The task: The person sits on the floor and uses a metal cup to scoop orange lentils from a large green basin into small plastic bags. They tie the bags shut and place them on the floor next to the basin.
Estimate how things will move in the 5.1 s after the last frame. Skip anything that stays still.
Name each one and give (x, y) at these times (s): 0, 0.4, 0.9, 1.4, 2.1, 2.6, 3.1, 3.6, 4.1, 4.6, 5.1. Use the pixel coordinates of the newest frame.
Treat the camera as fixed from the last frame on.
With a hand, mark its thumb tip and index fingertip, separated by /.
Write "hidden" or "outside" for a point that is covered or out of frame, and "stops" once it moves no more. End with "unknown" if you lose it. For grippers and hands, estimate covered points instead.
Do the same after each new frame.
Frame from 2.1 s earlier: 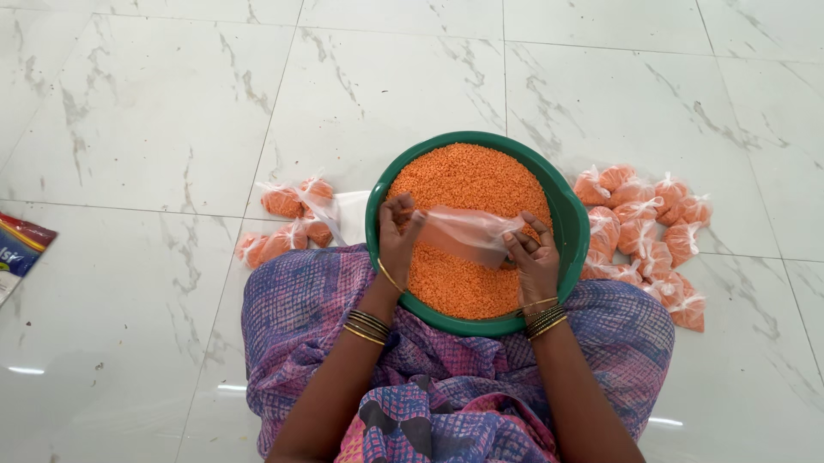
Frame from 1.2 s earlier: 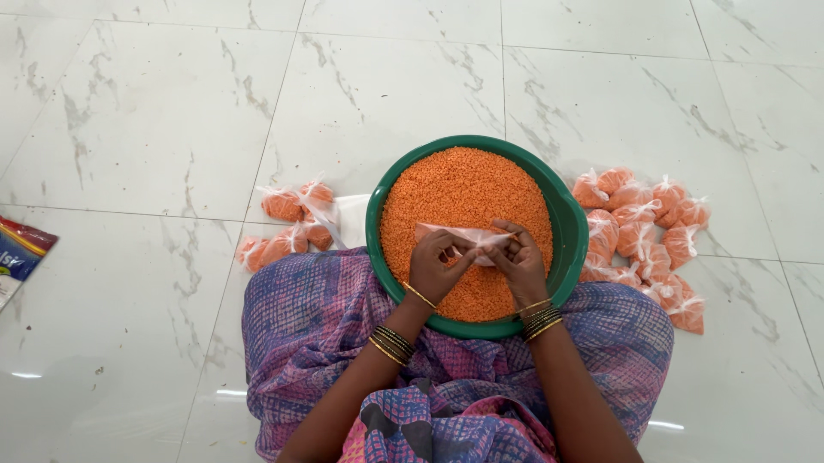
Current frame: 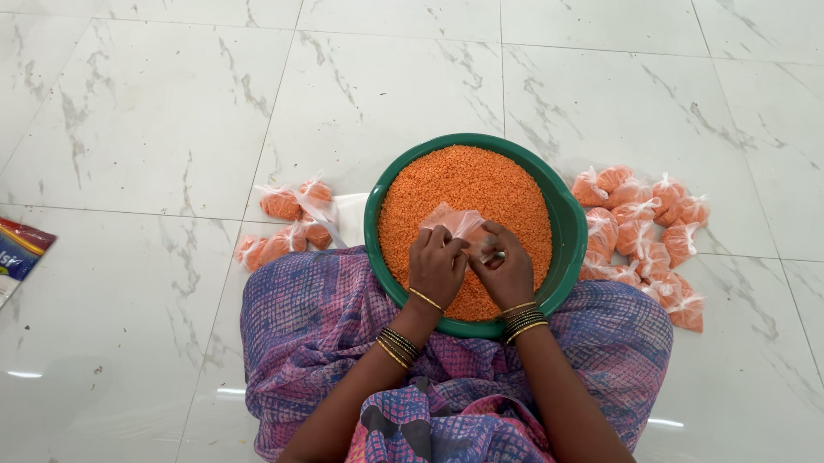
small clear plastic bag: (456, 225) (458, 217) (440, 203) (430, 189) (446, 207) (452, 222) (438, 212) (442, 212) stops
small metal cup: (494, 256) (492, 247) (487, 234) (472, 221) (500, 225) (504, 240) (486, 242) stops
left hand: (463, 254)/(464, 246) (451, 236)/(448, 226) (424, 222)/(426, 206) (415, 214)/(402, 197) (433, 223)/(421, 214) (423, 229)/(431, 228) (411, 226)/(412, 226) (416, 225)/(416, 226) stops
right hand: (467, 255)/(485, 224) (502, 251)/(517, 221) (491, 262)/(499, 224) (476, 243)/(464, 222) (494, 252)/(507, 213) (491, 256)/(510, 220) (484, 266)/(491, 220) (504, 223)/(515, 198) (495, 212)/(496, 206) (456, 275)/(476, 227) (460, 263)/(489, 222)

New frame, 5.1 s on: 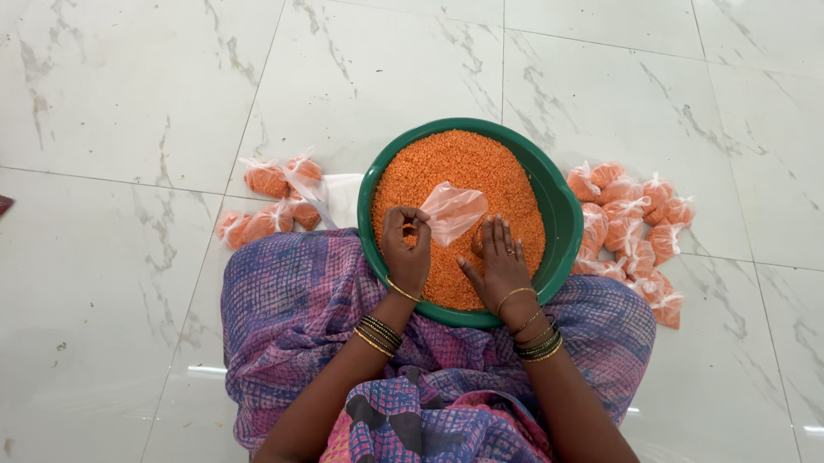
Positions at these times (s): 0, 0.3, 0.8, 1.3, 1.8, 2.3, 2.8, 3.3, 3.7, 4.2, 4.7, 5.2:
small clear plastic bag: (453, 212) (453, 212) (464, 217) (468, 231) (463, 232) (448, 226) (455, 224) (452, 223) (450, 222) (444, 221) (448, 225) (467, 251)
small metal cup: (484, 239) (484, 239) (496, 244) (513, 236) (489, 242) (461, 227) (510, 212) (506, 223) stops
left hand: (422, 220)/(423, 220) (424, 222)/(422, 217) (436, 230)/(448, 214) (451, 243)/(458, 213) (458, 247)/(455, 209) (449, 244)/(445, 208) (443, 236)/(439, 206) (437, 229)/(436, 202) (435, 233)/(434, 201) (434, 234)/(434, 203) (435, 234)/(435, 205) (450, 241)/(447, 217)
right hand: (459, 261)/(491, 220) (468, 252)/(508, 211) (482, 260)/(510, 229) (497, 252)/(518, 218) (477, 261)/(487, 221) (477, 235)/(452, 209) (496, 229)/(518, 193) (502, 232)/(507, 224) (481, 264)/(481, 251) (456, 212)/(453, 205) (463, 213)/(465, 206) (489, 239)/(494, 226)

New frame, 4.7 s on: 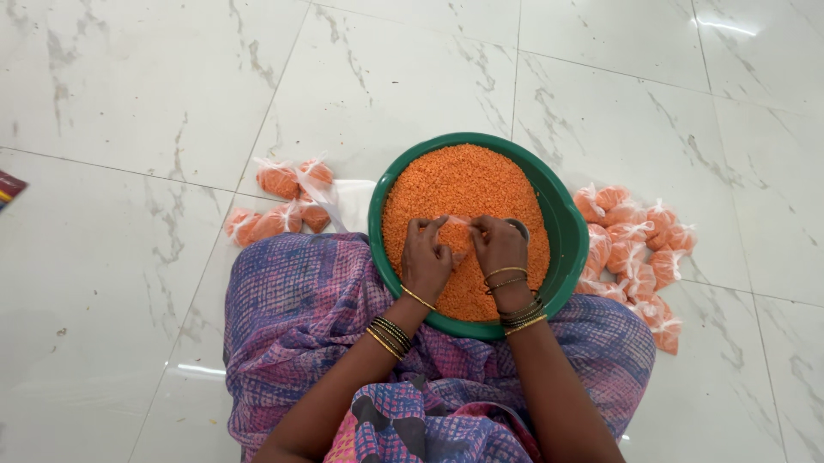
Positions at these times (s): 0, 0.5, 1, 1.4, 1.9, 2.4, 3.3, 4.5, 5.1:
small clear plastic bag: (455, 238) (472, 264) (481, 261) (492, 267) (500, 272) (473, 293) (467, 284) (472, 287) (474, 275)
left hand: (441, 245)/(443, 218) (456, 252)/(455, 229) (500, 289)/(504, 268) (480, 289)/(484, 270) (486, 296)/(487, 287) (476, 283)/(464, 276) (455, 254)/(461, 279) (471, 275)/(466, 269) (473, 268)/(469, 256)
right hand: (470, 227)/(472, 221) (495, 254)/(500, 242) (529, 252)/(525, 242) (526, 263)/(525, 242) (513, 271)/(517, 257) (480, 284)/(488, 277) (503, 257)/(509, 255) (488, 265)/(485, 263) (482, 259)/(479, 261)

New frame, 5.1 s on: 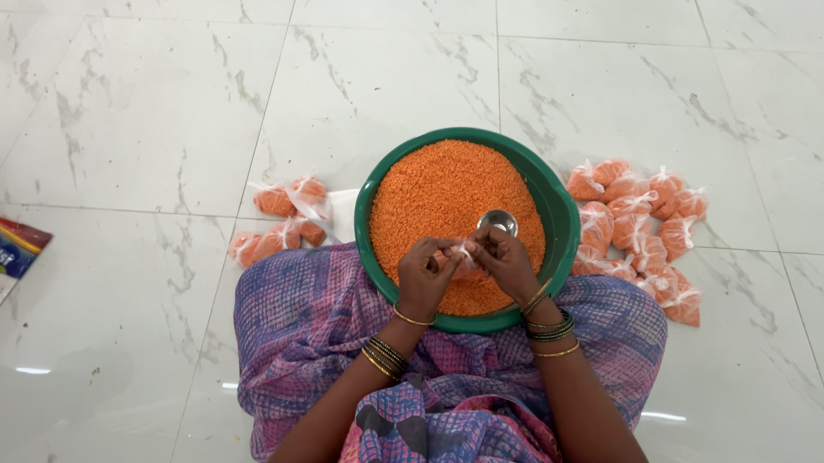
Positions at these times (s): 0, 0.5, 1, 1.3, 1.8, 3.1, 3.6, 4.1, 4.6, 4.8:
small clear plastic bag: (463, 261) (457, 263) (460, 270) (458, 257) (470, 249) (294, 205) (251, 218) stops
small clear plastic bag: (310, 211) (310, 211) (310, 211) (310, 211) (310, 211) (310, 211) (310, 211) (310, 211) (291, 210) (352, 195)
left hand: (460, 254)/(455, 243) (455, 252)/(452, 248) (456, 257)/(460, 259) (451, 248)/(460, 246) (456, 253)/(435, 251) (281, 204)/(272, 204) (257, 221)/(220, 227) (305, 204)/(292, 226) (287, 200)/(285, 201) (350, 193)/(352, 189)
right hand: (470, 244)/(469, 247) (464, 260)/(464, 235) (466, 254)/(471, 244) (463, 257)/(469, 240) (485, 221)/(490, 221) (496, 221)/(488, 224) (491, 223)/(485, 225) (485, 223)/(481, 225) (493, 227)/(485, 230) (494, 231)/(486, 234)

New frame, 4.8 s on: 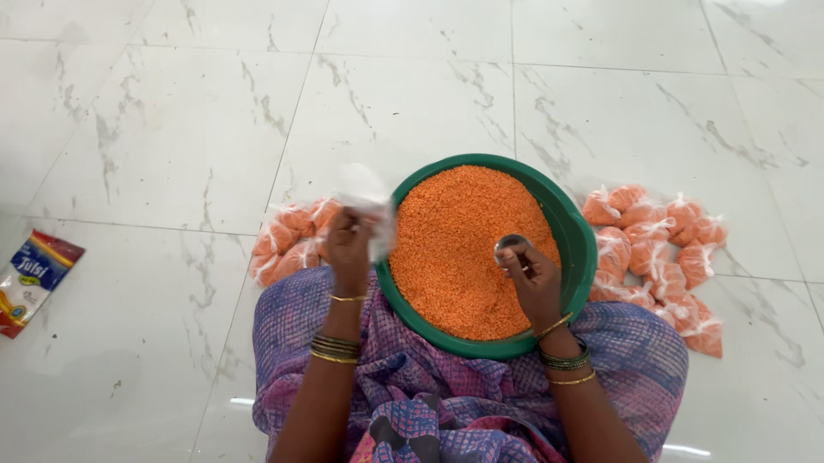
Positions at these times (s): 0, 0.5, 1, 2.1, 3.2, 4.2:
small clear plastic bag: (368, 216) (481, 267) (485, 270) (478, 263) (467, 258) (457, 250)
left hand: (367, 214)/(369, 210) (449, 247)/(452, 251) (472, 256)/(473, 252) (480, 263)/(473, 254) (470, 255)/(460, 258) (450, 261)/(457, 240)
right hand: (508, 252)/(499, 254) (516, 255)/(504, 243) (526, 243)/(514, 240) (487, 266)/(498, 265) (494, 256)/(486, 248) (480, 256)/(476, 242)

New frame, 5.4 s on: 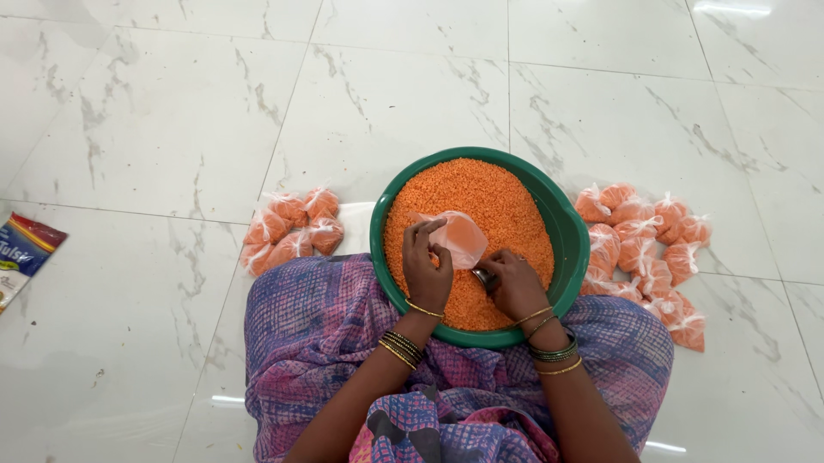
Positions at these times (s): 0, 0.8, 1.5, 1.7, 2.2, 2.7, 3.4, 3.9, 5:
small metal cup: (485, 274) (489, 271) (489, 270) (489, 270) (489, 270) (490, 270) (491, 271) (512, 262) (492, 259)
small clear plastic bag: (457, 239) (453, 240) (448, 237) (446, 237) (446, 237) (446, 238) (453, 241) (457, 239) (474, 264)
left hand: (435, 246)/(443, 220) (435, 247)/(439, 219) (430, 245)/(433, 217) (430, 245)/(432, 217) (430, 245)/(432, 217) (430, 248)/(431, 218) (437, 250)/(440, 220) (449, 249)/(444, 219) (465, 271)/(468, 239)
right hand: (492, 287)/(477, 267) (486, 290)/(494, 256) (518, 266)/(522, 245) (514, 256)/(513, 248) (495, 250)/(496, 241) (459, 298)/(478, 250) (476, 298)/(500, 243) (493, 274)/(520, 243) (497, 268)/(483, 239)

